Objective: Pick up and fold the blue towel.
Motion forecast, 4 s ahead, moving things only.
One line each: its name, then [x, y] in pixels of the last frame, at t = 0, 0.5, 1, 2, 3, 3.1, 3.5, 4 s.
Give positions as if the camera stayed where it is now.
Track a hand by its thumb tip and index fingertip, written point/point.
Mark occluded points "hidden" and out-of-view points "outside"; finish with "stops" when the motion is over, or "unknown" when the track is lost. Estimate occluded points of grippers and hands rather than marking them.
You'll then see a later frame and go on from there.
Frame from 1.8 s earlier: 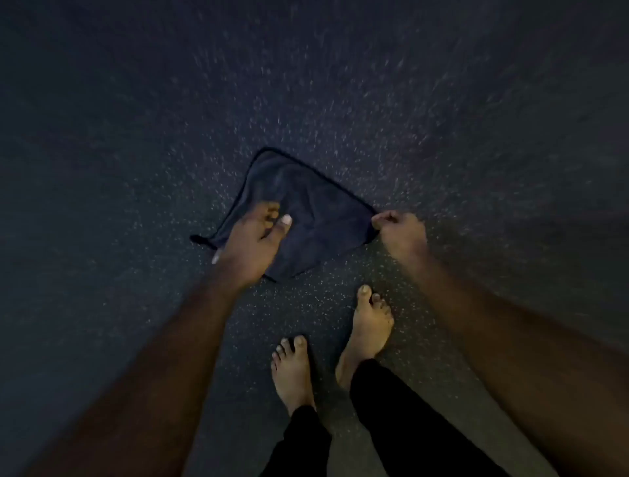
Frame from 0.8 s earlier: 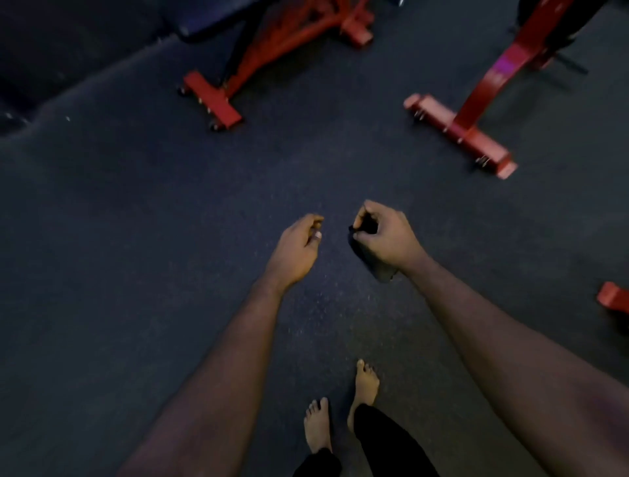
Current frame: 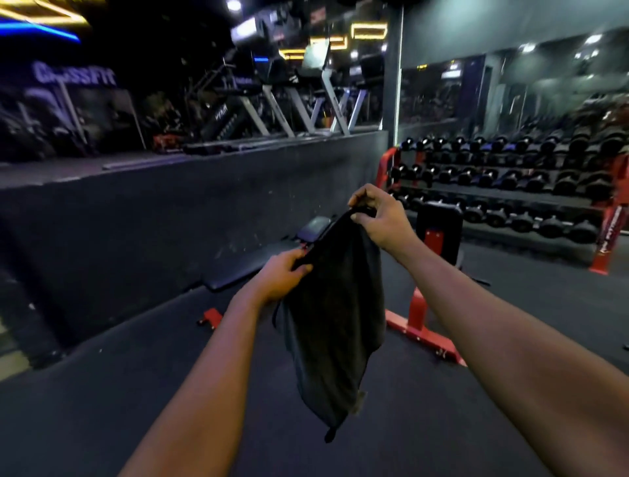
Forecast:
blue and dark gray towel: [334, 317] [360, 264] [330, 296] [319, 324] [359, 296] [361, 293] [324, 278] [308, 283]
left hand: [308, 267]/[310, 269] [273, 230]/[275, 234] [236, 216]/[234, 228] [310, 238]/[314, 241] [324, 220]/[325, 211] [321, 213]/[323, 214] [263, 203]/[263, 207] [241, 197]/[241, 208]
right hand: [355, 221]/[352, 208] [439, 186]/[433, 179] [415, 213]/[426, 213] [311, 233]/[333, 241] [329, 213]/[350, 195] [338, 228]/[355, 212] [354, 261]/[359, 265] [355, 272]/[346, 270]

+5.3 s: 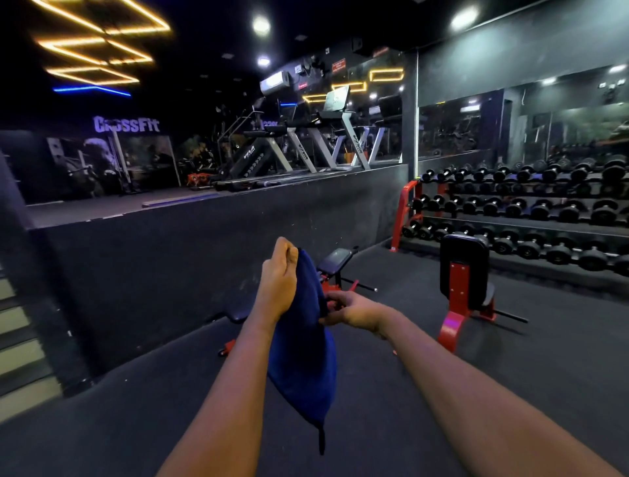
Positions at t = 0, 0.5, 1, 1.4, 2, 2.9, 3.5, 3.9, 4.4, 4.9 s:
blue and dark gray towel: [304, 340] [293, 312] [306, 309] [289, 313] [308, 312] [211, 316] [177, 275] [171, 253] [172, 239] [199, 233]
left hand: [291, 248]/[294, 262] [248, 250]/[257, 264] [292, 259]/[293, 271] [275, 253]/[275, 265] [271, 253]/[272, 268] [183, 287]/[179, 291] [158, 256]/[155, 259] [156, 238]/[154, 241] [164, 226]/[163, 228] [195, 222]/[195, 224]
right hand: [322, 325]/[313, 303] [342, 295]/[338, 293] [329, 284]/[320, 272] [321, 311]/[322, 314] [315, 281]/[309, 285] [219, 283]/[220, 294] [184, 253]/[184, 263] [178, 236]/[178, 245] [181, 226]/[180, 233] [208, 224]/[207, 231]

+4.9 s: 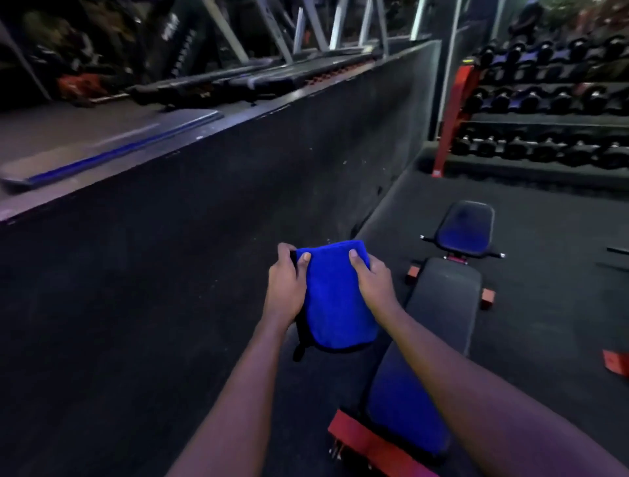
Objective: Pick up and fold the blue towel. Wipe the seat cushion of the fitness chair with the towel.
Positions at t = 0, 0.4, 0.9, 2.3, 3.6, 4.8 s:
blue and dark gray towel: [335, 297] [343, 265] [390, 306] [396, 397] [382, 403] [379, 392]
left hand: [303, 254]/[298, 259] [334, 226]/[330, 228] [406, 269]/[402, 268] [405, 353]/[418, 349] [406, 331]/[412, 319] [398, 336]/[404, 336]
right hand: [353, 251]/[348, 272] [372, 240]/[366, 256] [431, 303]/[415, 312] [396, 371]/[420, 389] [387, 370]/[409, 385] [387, 388]/[395, 385]

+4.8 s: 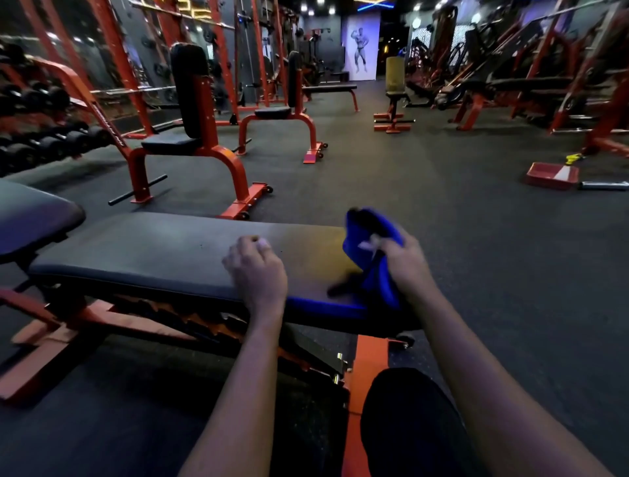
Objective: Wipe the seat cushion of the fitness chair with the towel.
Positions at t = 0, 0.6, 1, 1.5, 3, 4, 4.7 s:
blue and dark gray towel: [375, 262] [351, 251] [364, 234] [371, 259] [380, 246] [328, 268] [334, 241]
left hand: [258, 241]/[256, 239] [326, 205]/[321, 218] [246, 252]/[243, 255] [221, 261]/[189, 273] [218, 266]/[193, 272] [172, 264]/[144, 287] [174, 264]/[146, 284]
right hand: [374, 235]/[365, 224] [366, 221]/[358, 228] [346, 246]/[355, 236] [332, 267]/[333, 244] [347, 238]/[352, 220] [288, 276]/[284, 252] [308, 246]/[298, 230]

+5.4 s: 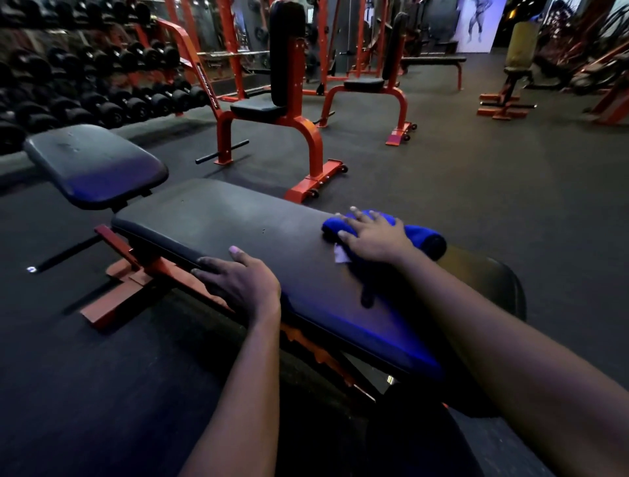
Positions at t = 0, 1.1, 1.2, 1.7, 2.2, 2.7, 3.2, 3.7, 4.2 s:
blue and dark gray towel: [381, 234] [379, 275] [368, 292] [337, 281] [320, 267] [329, 247] [341, 226] [325, 221] [312, 216]
left hand: [229, 251]/[199, 263] [224, 253]/[207, 264] [209, 256]/[203, 264] [204, 251]/[185, 252] [206, 252]/[188, 251] [199, 248]/[175, 251] [200, 243]/[175, 248] stops
right hand: [339, 235]/[338, 217] [326, 273]/[321, 248] [317, 301]/[305, 269] [288, 291]/[278, 261] [270, 274]/[265, 249] [284, 248]/[284, 227] [301, 225]/[302, 208] [284, 222]/[284, 206] [273, 218]/[272, 202]

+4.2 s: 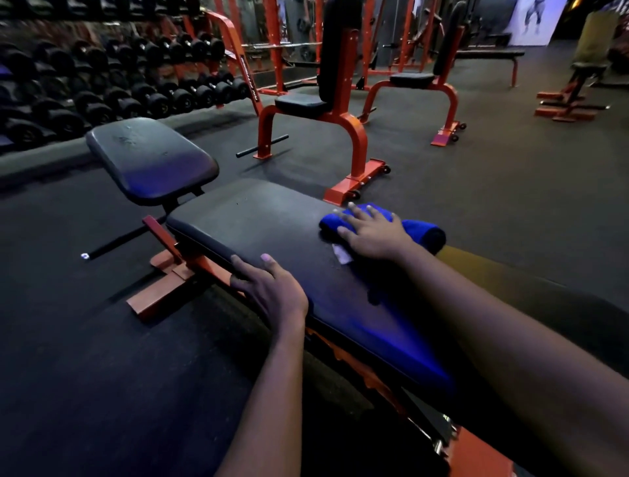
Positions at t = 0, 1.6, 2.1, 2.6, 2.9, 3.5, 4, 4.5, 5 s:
blue and dark gray towel: [381, 231] [300, 248] [316, 256] [343, 245] [352, 253] [362, 230] [354, 228] [327, 276] [343, 254]
left hand: [263, 255]/[236, 256] [200, 257]/[210, 249] unknown
right hand: [338, 231]/[336, 213] [255, 252]/[249, 231] [270, 258]/[263, 235] [305, 246]/[296, 225] [317, 262]/[302, 239] [333, 235]/[318, 218] [325, 236]/[309, 223] [281, 312]/[264, 269] [348, 232]/[353, 211]

